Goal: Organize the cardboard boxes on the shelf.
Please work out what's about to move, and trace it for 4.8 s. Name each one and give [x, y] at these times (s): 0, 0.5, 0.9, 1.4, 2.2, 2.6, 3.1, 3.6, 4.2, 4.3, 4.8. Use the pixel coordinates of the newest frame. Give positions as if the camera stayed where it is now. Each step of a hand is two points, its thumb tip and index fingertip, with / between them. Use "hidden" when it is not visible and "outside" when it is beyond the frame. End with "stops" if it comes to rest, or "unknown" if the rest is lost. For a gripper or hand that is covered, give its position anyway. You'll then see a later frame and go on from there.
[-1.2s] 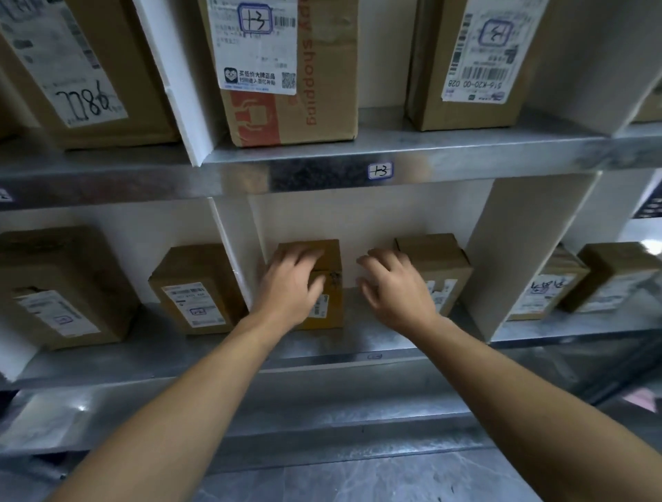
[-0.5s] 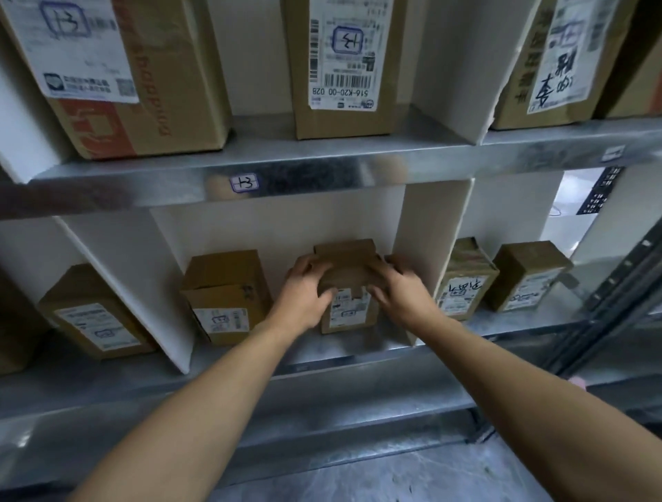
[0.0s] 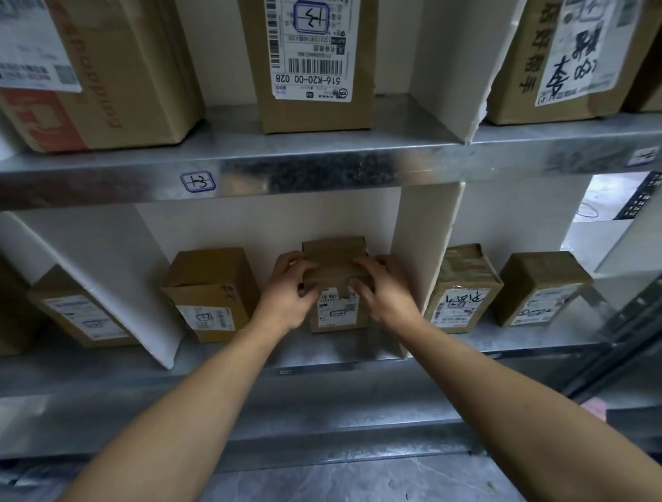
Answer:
left hand: [319, 288]/[313, 268] [318, 286]/[313, 265] [319, 287]/[313, 264] [311, 305]/[303, 281] [482, 328]/[477, 295] [474, 284]/[461, 254] [455, 278]/[447, 256] [476, 276]/[461, 250] [557, 287]/[545, 256] [552, 288]/[543, 270] [553, 282]/[546, 269]
right hand: [353, 282]/[354, 262] [349, 282]/[352, 264] [351, 282]/[354, 262] [355, 303]/[357, 283] [516, 313]/[518, 287] [492, 283]/[483, 256] [483, 280]/[475, 265] [508, 270]/[498, 255] [582, 290]/[571, 264] [581, 292]/[570, 267] [583, 283]/[573, 264]

